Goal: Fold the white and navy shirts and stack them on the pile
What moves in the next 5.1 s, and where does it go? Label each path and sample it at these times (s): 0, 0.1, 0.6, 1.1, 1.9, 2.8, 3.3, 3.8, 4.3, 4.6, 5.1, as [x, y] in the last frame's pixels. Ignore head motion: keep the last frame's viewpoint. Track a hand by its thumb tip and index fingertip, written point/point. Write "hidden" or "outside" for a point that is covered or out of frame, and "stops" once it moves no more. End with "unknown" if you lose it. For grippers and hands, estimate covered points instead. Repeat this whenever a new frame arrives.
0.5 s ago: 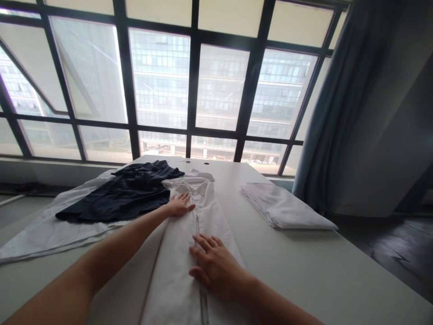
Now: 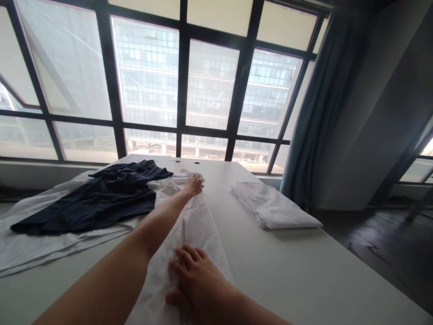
white button-up shirt: [186, 248] [187, 246] [187, 243] [187, 247] [178, 250] [186, 272] [185, 276] [179, 231] [183, 242] [182, 245] [182, 249]
right hand: [162, 301]/[167, 263] [159, 311]/[166, 265] [152, 322]/[164, 275] [154, 314]/[164, 273] [160, 297]/[162, 260] [232, 237]/[222, 223] [220, 277]/[209, 254] [223, 235]/[228, 255] [211, 235]/[214, 239] [214, 244]/[221, 231] [224, 265]/[222, 235]

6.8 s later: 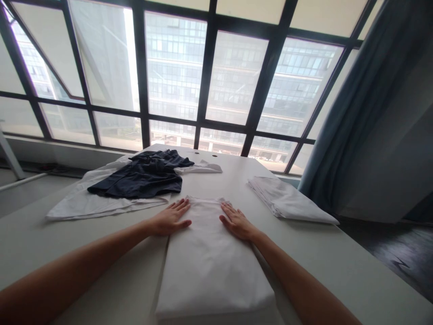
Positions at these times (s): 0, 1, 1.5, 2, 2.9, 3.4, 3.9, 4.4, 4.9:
white button-up shirt: [210, 253] [203, 241] [210, 245] [208, 259] [279, 175] [287, 191] [286, 196] stops
navy short-sleeved shirt: [142, 176] [142, 176] [142, 176] [142, 176] [142, 176] [142, 176] [140, 174] [162, 184] [177, 229]
left hand: [191, 222]/[192, 205] [195, 224]/[198, 211] [191, 220]/[186, 215] [185, 216]/[187, 206] [183, 213]/[185, 207] [183, 213]/[186, 208] [167, 191]/[166, 185] [203, 203]/[203, 207] [165, 205]/[168, 200]
right hand: [219, 216]/[220, 205] [215, 219]/[219, 208] [232, 213]/[233, 207] [229, 215]/[234, 219] [302, 164]/[307, 170] [259, 197]/[264, 191] unknown

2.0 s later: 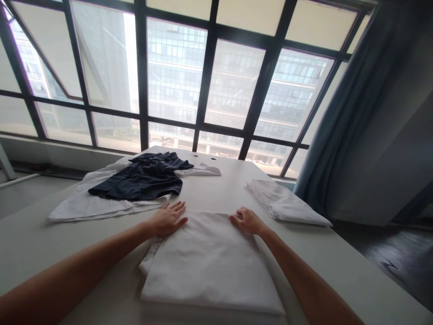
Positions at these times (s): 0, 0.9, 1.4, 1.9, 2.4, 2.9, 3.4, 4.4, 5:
white button-up shirt: [210, 260] [277, 179] [284, 195] [282, 199] stops
navy short-sleeved shirt: [142, 178] [142, 178] [142, 178] [142, 177] [166, 187] [179, 231] [193, 234] [192, 237] [191, 240]
left hand: [187, 218]/[188, 209] [185, 215]/[187, 209] [185, 216]/[187, 210] [168, 193]/[167, 187] [206, 205]/[205, 209] [168, 207]/[170, 202] [161, 223]/[170, 222] [167, 218]/[165, 218] [151, 253]/[180, 223]
right hand: [229, 217]/[234, 221] [298, 168]/[302, 174] [257, 199]/[261, 194] unknown

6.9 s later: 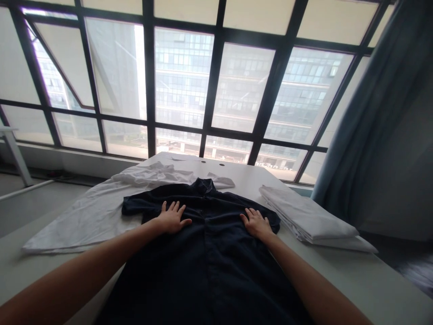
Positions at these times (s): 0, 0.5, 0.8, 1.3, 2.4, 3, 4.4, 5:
navy short-sleeved shirt: [206, 251] [212, 258] [212, 254] stops
left hand: [191, 219]/[185, 206] [202, 218]/[200, 220] [212, 219]/[209, 218] [214, 213]/[210, 211] [215, 216]/[212, 220] [212, 214]/[212, 219] stops
right hand: [242, 214]/[246, 209] [241, 216]/[243, 213] [209, 217]/[216, 217] [211, 215]/[215, 215] [214, 215]/[216, 217] [219, 218]/[216, 217] [216, 214]/[216, 217] [216, 214]/[216, 215]

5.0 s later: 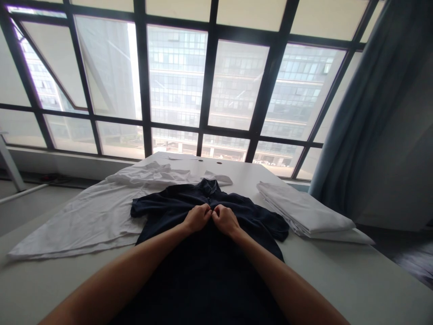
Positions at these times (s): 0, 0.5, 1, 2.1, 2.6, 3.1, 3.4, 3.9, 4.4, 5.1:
left hand: [211, 212]/[211, 215] [210, 211]/[210, 214] [213, 210]/[209, 212] [204, 206]/[203, 209] [209, 208]/[209, 207] [211, 207]/[209, 209] [211, 202]/[210, 205] [211, 204]/[211, 207] [210, 202]/[210, 208] [207, 204]/[205, 204]
right hand: [213, 213]/[213, 214] [213, 212]/[213, 214] [214, 210]/[215, 214] [208, 205]/[214, 206] [211, 207]/[215, 205] [213, 203]/[214, 207] [214, 203]/[213, 206] [214, 206]/[212, 206] [212, 206]/[213, 208] [217, 202]/[216, 201]

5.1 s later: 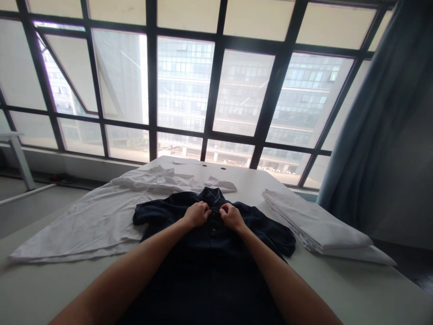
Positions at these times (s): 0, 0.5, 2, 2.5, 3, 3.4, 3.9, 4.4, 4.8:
navy short-sleeved shirt: [212, 260] [212, 253] stops
left hand: [210, 210]/[208, 210] [207, 195]/[212, 194] [204, 192]/[207, 192] [207, 194]/[205, 195] [206, 188]/[202, 177] [206, 188]/[206, 172] [202, 194]/[208, 193] [221, 199]/[220, 202] [217, 202]/[218, 200]
right hand: [221, 209]/[220, 208] [223, 196]/[218, 193] [225, 194]/[229, 202] [231, 195]/[231, 196] [233, 194]/[233, 194] [238, 189]/[238, 180] [235, 191]/[233, 177] [226, 188]/[229, 184] [226, 197]/[220, 188]

